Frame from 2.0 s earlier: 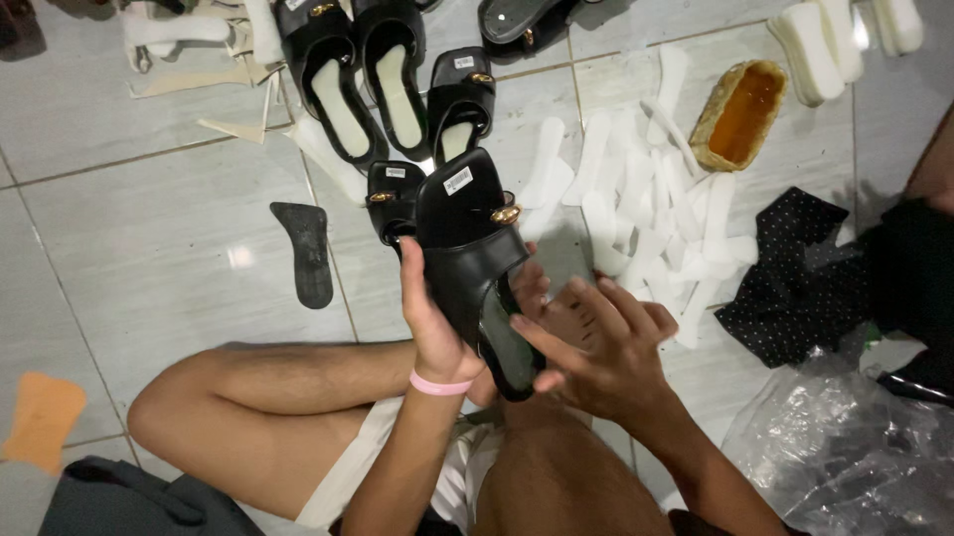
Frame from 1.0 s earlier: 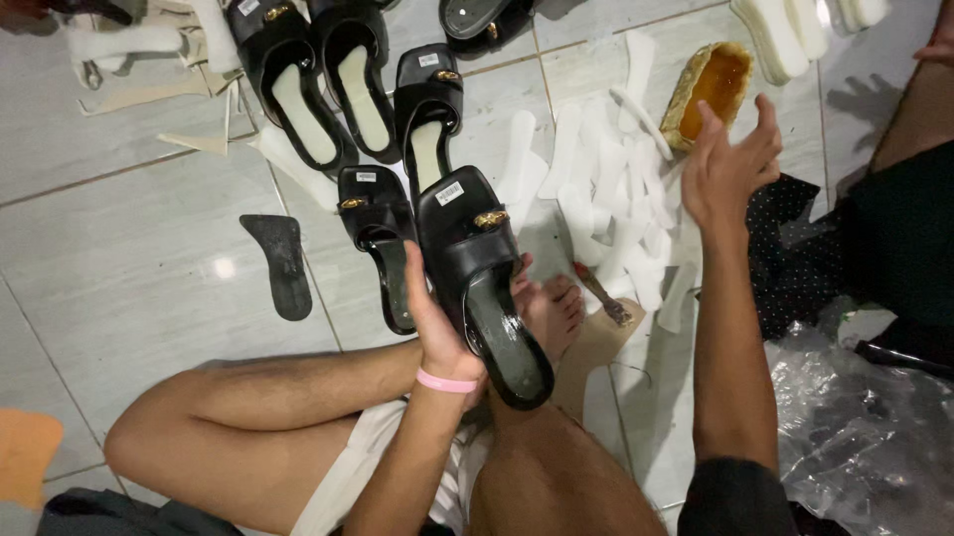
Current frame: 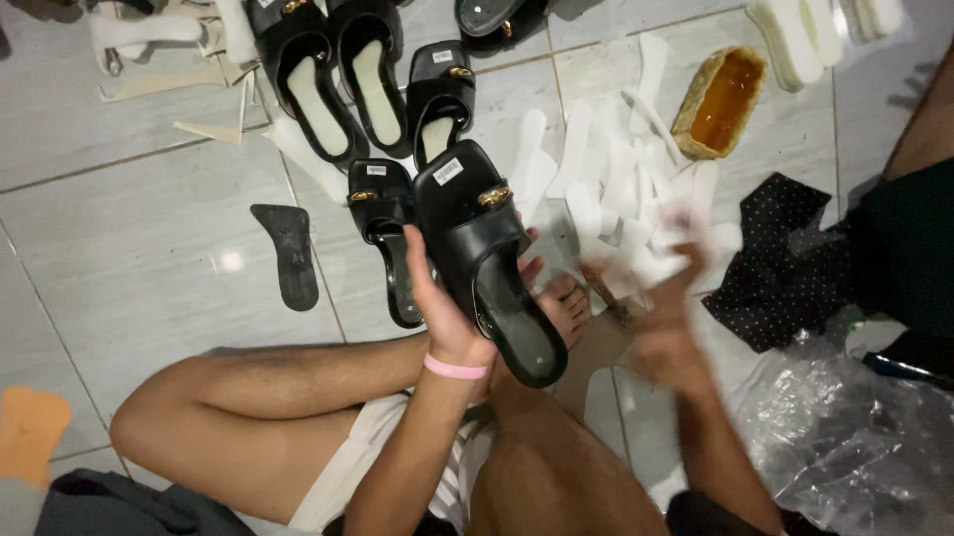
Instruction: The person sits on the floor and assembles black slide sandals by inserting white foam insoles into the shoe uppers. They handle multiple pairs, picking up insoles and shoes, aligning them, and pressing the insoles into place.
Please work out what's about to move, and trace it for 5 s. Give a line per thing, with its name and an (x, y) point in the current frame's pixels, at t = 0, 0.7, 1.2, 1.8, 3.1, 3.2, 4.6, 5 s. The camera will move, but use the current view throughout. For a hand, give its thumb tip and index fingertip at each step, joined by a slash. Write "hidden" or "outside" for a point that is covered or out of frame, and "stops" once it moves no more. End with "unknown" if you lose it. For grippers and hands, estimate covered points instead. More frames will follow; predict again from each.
black slide sandal with gold buckle: (484, 264) (472, 258) (466, 260) (458, 258) (477, 266) (474, 267) (473, 262) (475, 271)
left hand: (404, 233)/(492, 204) (394, 240)/(480, 205) (390, 252)/(473, 210) (383, 247)/(466, 206) (407, 241)/(484, 215) (406, 243)/(480, 216) (406, 246)/(480, 219) (403, 243)/(491, 220)
right hand: (660, 311)/(621, 249) (498, 339)/(493, 289) (502, 300)/(511, 252) (493, 310)/(501, 262) (510, 329)/(493, 280) (501, 322)/(491, 271) (498, 299)/(510, 257) (597, 302)/(586, 264)

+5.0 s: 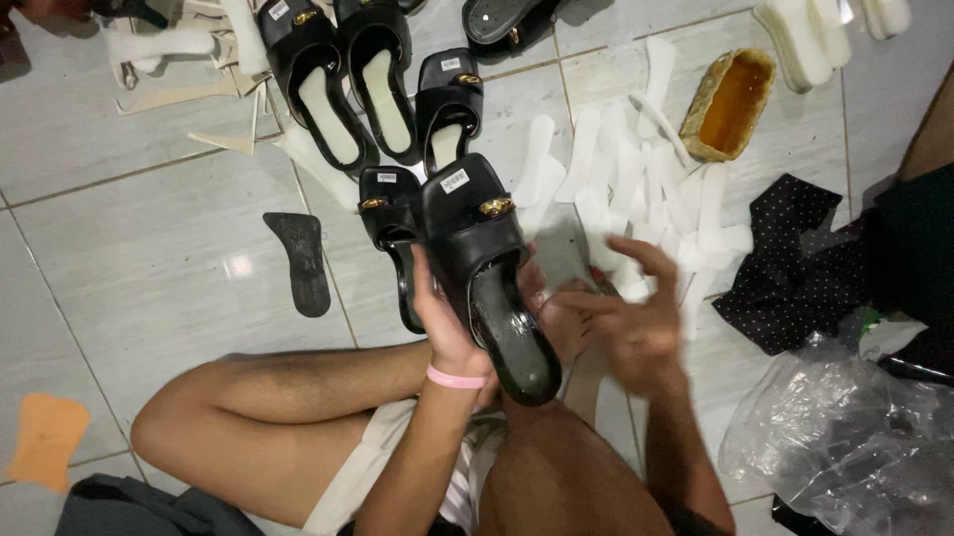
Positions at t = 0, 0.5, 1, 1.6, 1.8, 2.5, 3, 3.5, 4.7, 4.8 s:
black slide sandal with gold buckle: (484, 277) (524, 305) (525, 297) (521, 247) (515, 244) (482, 217) (463, 212) (451, 213) (452, 223) (450, 227)
left hand: (413, 250)/(501, 227) (479, 291)/(559, 295) (474, 292)/(562, 313) (436, 255)/(551, 248) (432, 263)/(522, 226) (401, 242)/(528, 237) (385, 260)/(496, 216) (382, 281)/(458, 213) (376, 279)/(488, 234) (373, 277)/(489, 240)
right hand: (607, 308)/(595, 269) (731, 129)/(717, 124) (817, 134)/(772, 133) (666, 364)/(575, 313) (586, 366)/(523, 331) (545, 412)/(516, 350) (542, 380)/(520, 328) (531, 379)/(516, 304) (520, 384)/(499, 328) (528, 376)/(502, 317)

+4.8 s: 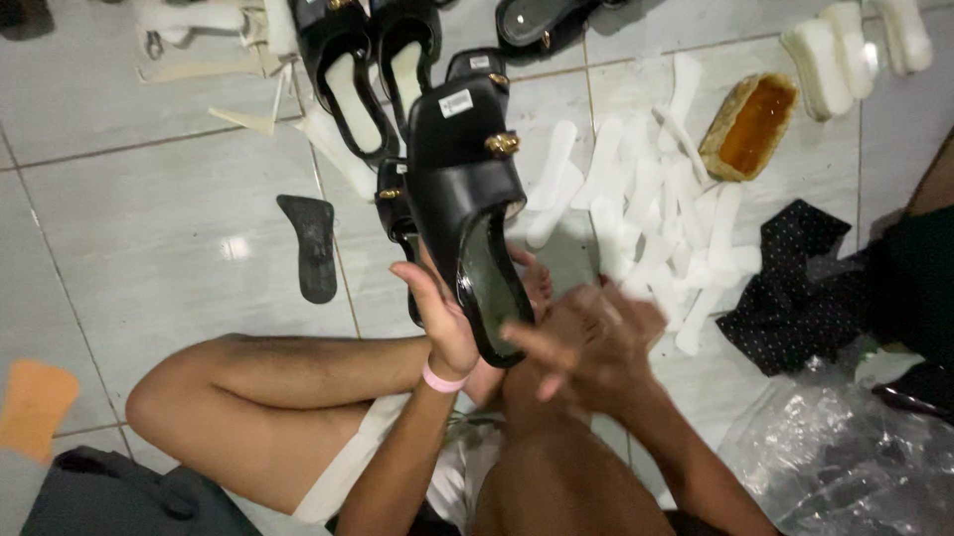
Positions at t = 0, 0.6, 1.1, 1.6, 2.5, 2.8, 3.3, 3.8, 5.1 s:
black slide sandal with gold buckle: (468, 223) (485, 227) (485, 235) (465, 240) (345, 283) (362, 278) (352, 296) (218, 266) (325, 276)
white foam insole: hidden hidden hidden hidden hidden hidden (357, 149) (357, 149) (332, 119)
white foam insole: hidden hidden hidden hidden hidden hidden (354, 159) (354, 159) (347, 129)
left hand: (387, 267)/(506, 240) (397, 259)/(486, 218) (403, 246)/(480, 211) (390, 253)/(463, 213) (295, 284)/(361, 268) (338, 263)/(360, 252) (332, 276)/(364, 251) (198, 237)/(221, 218) (352, 102)/(347, 104)
right hand: (533, 379)/(510, 318) (525, 383)/(497, 332) (531, 385)/(497, 333) (524, 380)/(496, 335) (561, 256)/(561, 218) (570, 228)/(600, 189) (564, 234)/(585, 195) (548, 247)/(569, 207) (508, 253)/(530, 210)

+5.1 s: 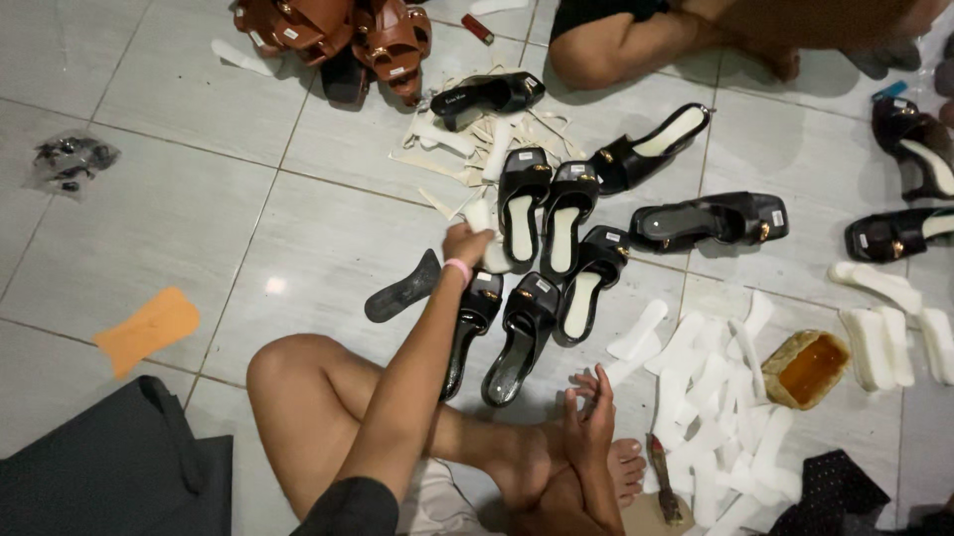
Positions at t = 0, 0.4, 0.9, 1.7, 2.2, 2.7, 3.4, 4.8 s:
white foam insole: (483, 228) (512, 310) (561, 374) (599, 386) (616, 381) (575, 413) (540, 377) (540, 382)
white foam insole: (489, 238) (509, 313) (522, 374) (393, 340) (384, 356) stops
left hand: (503, 224)/(494, 223) (525, 325)/(505, 292) (533, 406)/(523, 363) (381, 336)/(377, 323) (494, 413)/(483, 359) (514, 407)/(507, 393) (540, 376)/(531, 378) (542, 378)/(531, 385)
right hand: (565, 386)/(599, 358) (587, 368)/(626, 334) (554, 377)/(582, 330) (621, 412)/(641, 386) (622, 428)/(629, 404) (590, 462)/(611, 431) (573, 431)/(599, 400) (554, 429)/(582, 396)

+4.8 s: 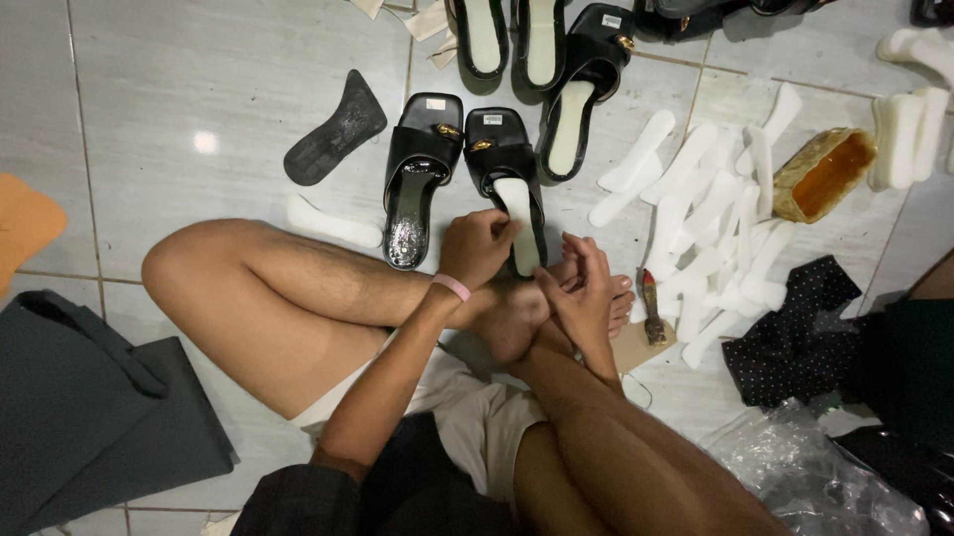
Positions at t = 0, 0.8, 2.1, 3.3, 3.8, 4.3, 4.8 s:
left hand: (522, 222)/(510, 229) (524, 222)/(513, 206) (515, 218)/(496, 188) (530, 242)/(523, 193) (534, 241)/(515, 184) (524, 238)/(520, 192) (531, 232)/(520, 184)
right hand: (538, 272)/(567, 235) (538, 273)/(564, 240) (535, 273)/(542, 246) (531, 276)/(561, 233) stops

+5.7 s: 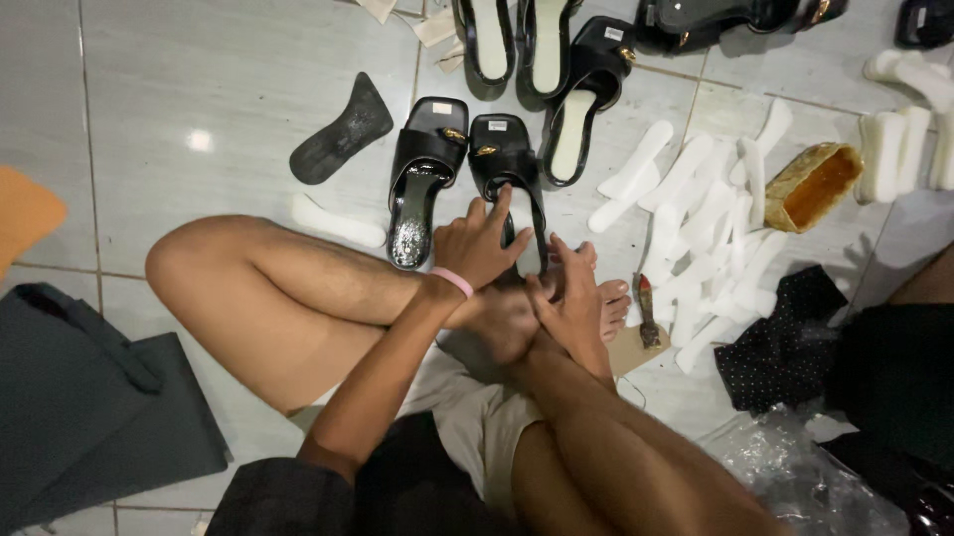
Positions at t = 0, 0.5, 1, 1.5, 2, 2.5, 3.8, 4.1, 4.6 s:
white foam insole: (337, 223) (337, 223) (337, 223) (337, 223) (337, 223) (337, 223) (337, 223) (336, 201) (352, 201)
left hand: (525, 237)/(506, 189) (533, 235)/(526, 196) (525, 247)/(494, 201) (533, 244)/(529, 219) (526, 190)/(524, 211) (518, 172)/(507, 215) (355, 220)/(370, 206) (345, 204)/(343, 195) (359, 192)/(356, 181)
right hand: (531, 278)/(556, 236) (534, 280)/(559, 239) (535, 269)/(565, 220) (536, 277)/(568, 215) (531, 261)/(570, 214) (528, 262)/(566, 218) (543, 266)/(576, 226) stops

